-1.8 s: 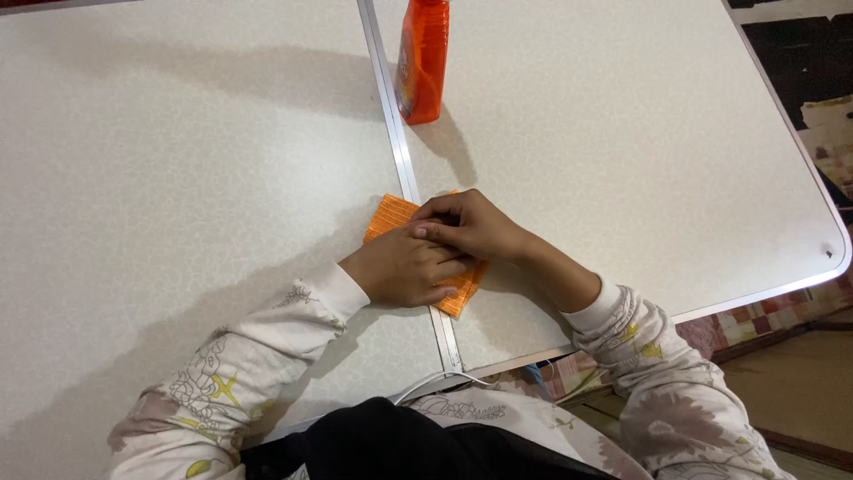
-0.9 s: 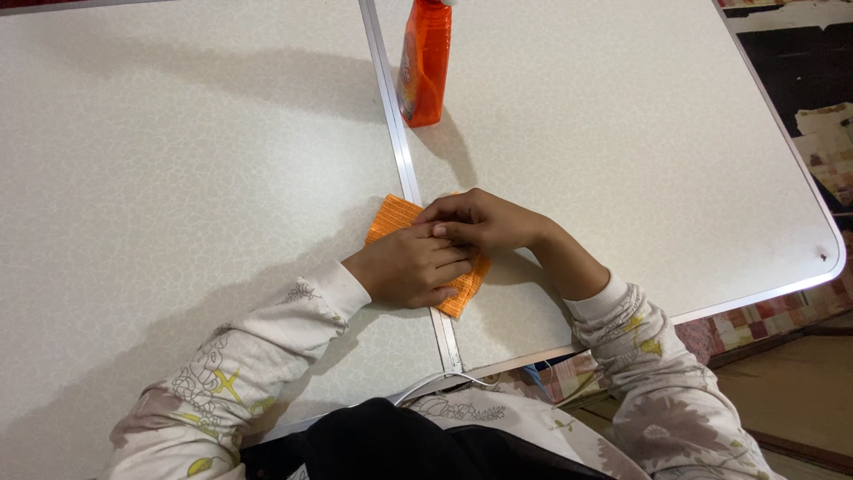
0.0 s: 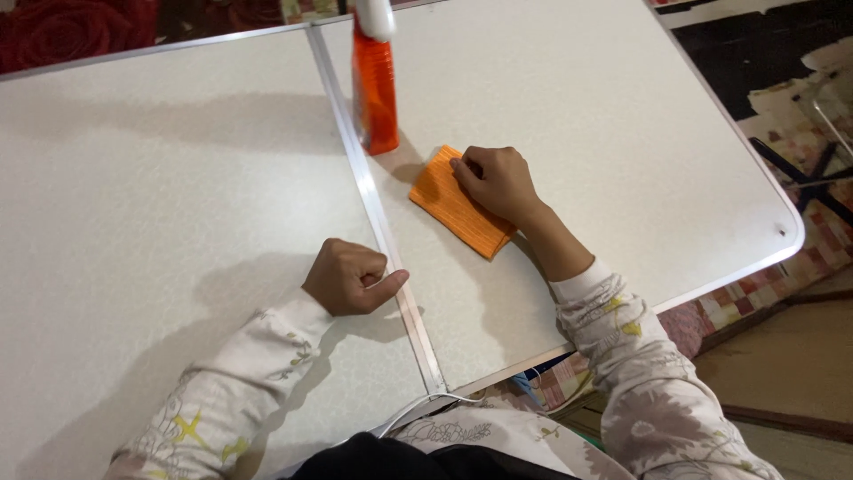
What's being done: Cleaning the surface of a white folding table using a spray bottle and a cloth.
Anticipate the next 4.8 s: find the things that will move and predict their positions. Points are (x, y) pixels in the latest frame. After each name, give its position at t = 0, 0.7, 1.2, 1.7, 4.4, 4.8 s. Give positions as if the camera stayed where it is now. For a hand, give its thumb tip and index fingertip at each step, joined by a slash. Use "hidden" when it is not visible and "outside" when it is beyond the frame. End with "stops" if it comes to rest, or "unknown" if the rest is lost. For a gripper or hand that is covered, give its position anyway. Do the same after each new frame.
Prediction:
orange cleaning cloth: (464, 203) (560, 143) (533, 136) (454, 196) (543, 206) (668, 185)
left hand: (403, 275)/(359, 290) (390, 258)/(345, 274) (400, 269)/(361, 284) (412, 278)/(382, 286) unknown
right hand: (452, 163)/(465, 173) (565, 108)/(573, 116) (511, 125)/(525, 107) (419, 236)/(409, 193) (503, 222)/(513, 179) (620, 182)/(643, 155)

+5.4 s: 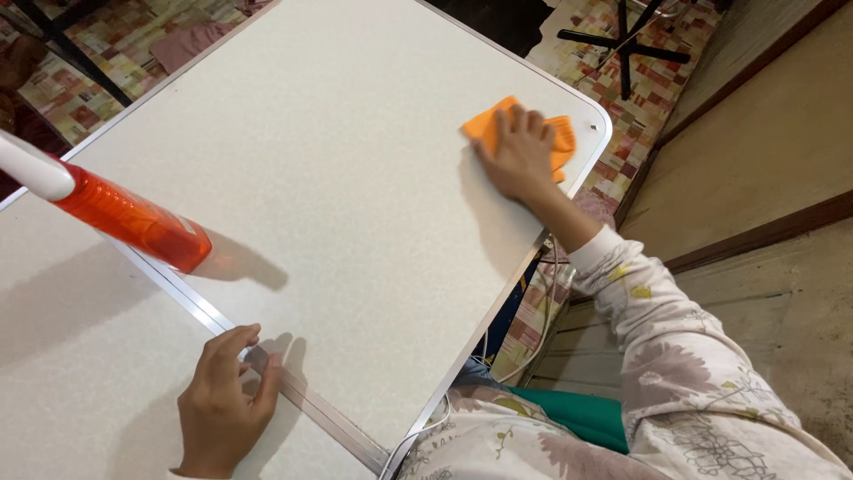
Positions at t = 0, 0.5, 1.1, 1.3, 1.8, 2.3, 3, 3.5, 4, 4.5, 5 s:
orange cleaning cloth: (520, 140) (383, 272) (399, 259) (431, 194) (469, 105) (417, 104) (298, 257) (410, 97) (468, 83) (325, 208) (328, 185)
left hand: (275, 358)/(250, 327) (275, 353)/(253, 321) (282, 356)/(266, 325) (285, 359)/(269, 327) (289, 368)/(264, 333) (294, 373)/(271, 340) (293, 367)/(271, 334) (296, 366)/(275, 333) stops
right hand: (477, 141)/(503, 112) (345, 323)/(349, 256) (369, 303)/(355, 259) (396, 227)/(391, 188) (433, 113)/(441, 85) (380, 105)/(398, 78) (276, 308)/(259, 268) (371, 118)/(377, 85) (426, 83)/(443, 54) (297, 244)/(287, 202) (304, 228)/(281, 192)

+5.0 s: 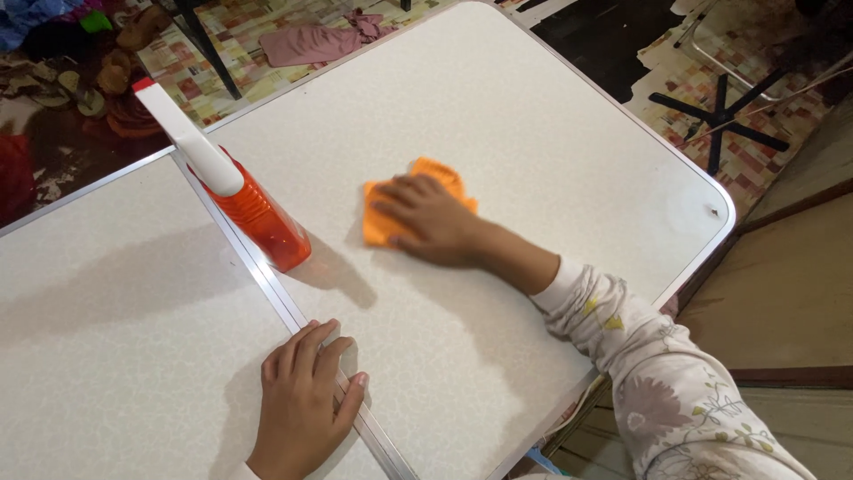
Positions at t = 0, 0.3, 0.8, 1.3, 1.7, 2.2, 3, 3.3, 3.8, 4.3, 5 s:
orange cleaning cloth: (417, 205) (501, 137) (534, 143) (397, 251) (431, 187) (536, 127) (420, 212) (417, 206) (537, 128) (553, 136) (401, 244)
right hand: (388, 244)/(371, 204) (466, 152)/(468, 120) (492, 139)/(515, 112) (370, 293)/(354, 247) (398, 217)/(393, 177) (496, 130)/(511, 104) (388, 246)/(384, 201) (387, 242)/(378, 199) (498, 132)/(512, 105) (506, 134)/(536, 107) (379, 274)/(356, 247)

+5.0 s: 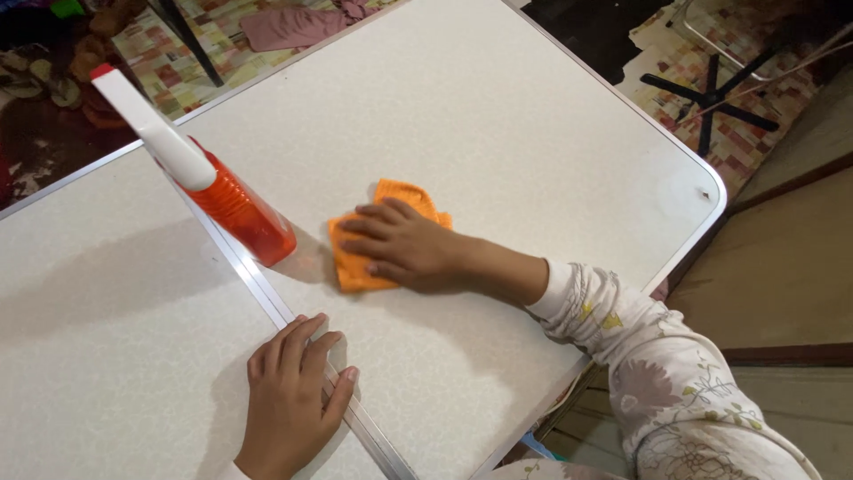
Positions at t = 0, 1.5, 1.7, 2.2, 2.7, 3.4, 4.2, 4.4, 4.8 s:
orange cleaning cloth: (386, 237) (516, 135) (459, 175) (418, 250) (516, 164) (647, 148) (479, 216) (415, 237) (312, 226)
orange spray bottle: (227, 200) (227, 200) (227, 200) (227, 200) (227, 200) (227, 200) (227, 200) (227, 200) (135, 239)
left hand: (352, 374)/(335, 338) (350, 367)/(336, 332) (349, 366)/(335, 332) (343, 369)/(329, 334) (342, 367)/(327, 330) (340, 362)/(324, 326) (265, 238)/(121, 207) (246, 186)/(82, 147) (134, 179)/(57, 135)
right hand: (365, 269)/(341, 242) (484, 129)/(502, 108) (425, 186)/(433, 155) (388, 280)/(377, 240) (479, 174)/(491, 142) (617, 129)/(641, 115) (442, 224)/(456, 187) (382, 254)/(386, 212) (285, 256)/(276, 218)

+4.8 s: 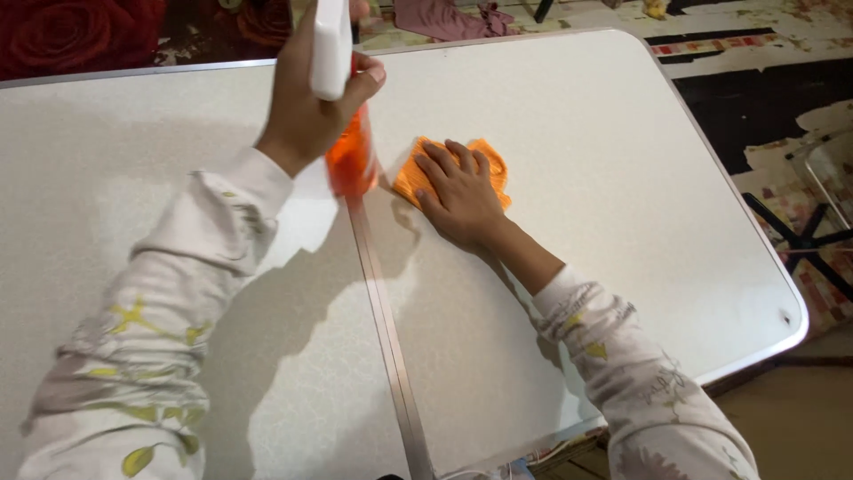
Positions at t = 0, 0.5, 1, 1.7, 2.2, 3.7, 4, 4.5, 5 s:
orange cleaning cloth: (452, 177) (415, 88) (509, 62) (616, 77) (614, 96) (356, 116) (399, 79) (519, 64) (596, 94)
orange spray bottle: (344, 120) (254, 156) (252, 154) (271, 162) (258, 138) (252, 147) (248, 140) (237, 131) (239, 129)
left hand: (378, 69)/(354, 7) (314, 79)/(316, 42) (328, 80)/(331, 66) (355, 121)/(354, 120) (309, 88)/(323, 56) (249, 91)/(253, 38) (248, 77)/(252, 23) (242, 65)/(247, 22) (245, 57)/(241, 4)
right hand: (420, 193)/(421, 158) (381, 94)/(391, 65) (477, 53)/(496, 31) (587, 60)/(609, 48) (586, 83)/(608, 68) (316, 127)/(325, 92) (361, 78)/(378, 48) (485, 52)/(510, 31) (568, 70)/(599, 66)

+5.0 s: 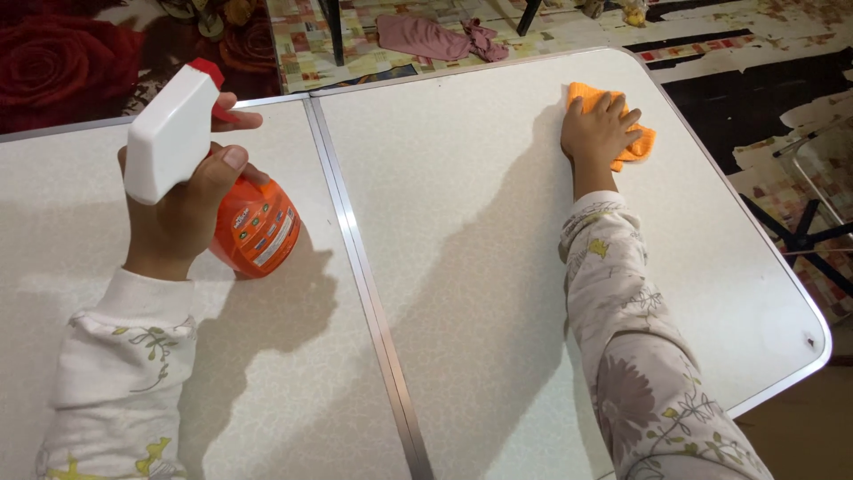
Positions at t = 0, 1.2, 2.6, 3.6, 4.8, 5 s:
orange cleaning cloth: (608, 124) (414, 231) (330, 135) (349, 200) (379, 421) (403, 367)
orange spray bottle: (231, 200) (224, 181) stops
left hand: (231, 152)/(222, 92) (243, 198)/(76, 206) (325, 264)/(316, 238) (312, 265)/(304, 264) (304, 276)/(304, 266) (306, 275)/(306, 260)
right hand: (577, 102)/(610, 94) (376, 245)/(389, 201) (290, 144)/(298, 109) (312, 213)/(320, 172) outside/(329, 427) (374, 412)/(356, 353)

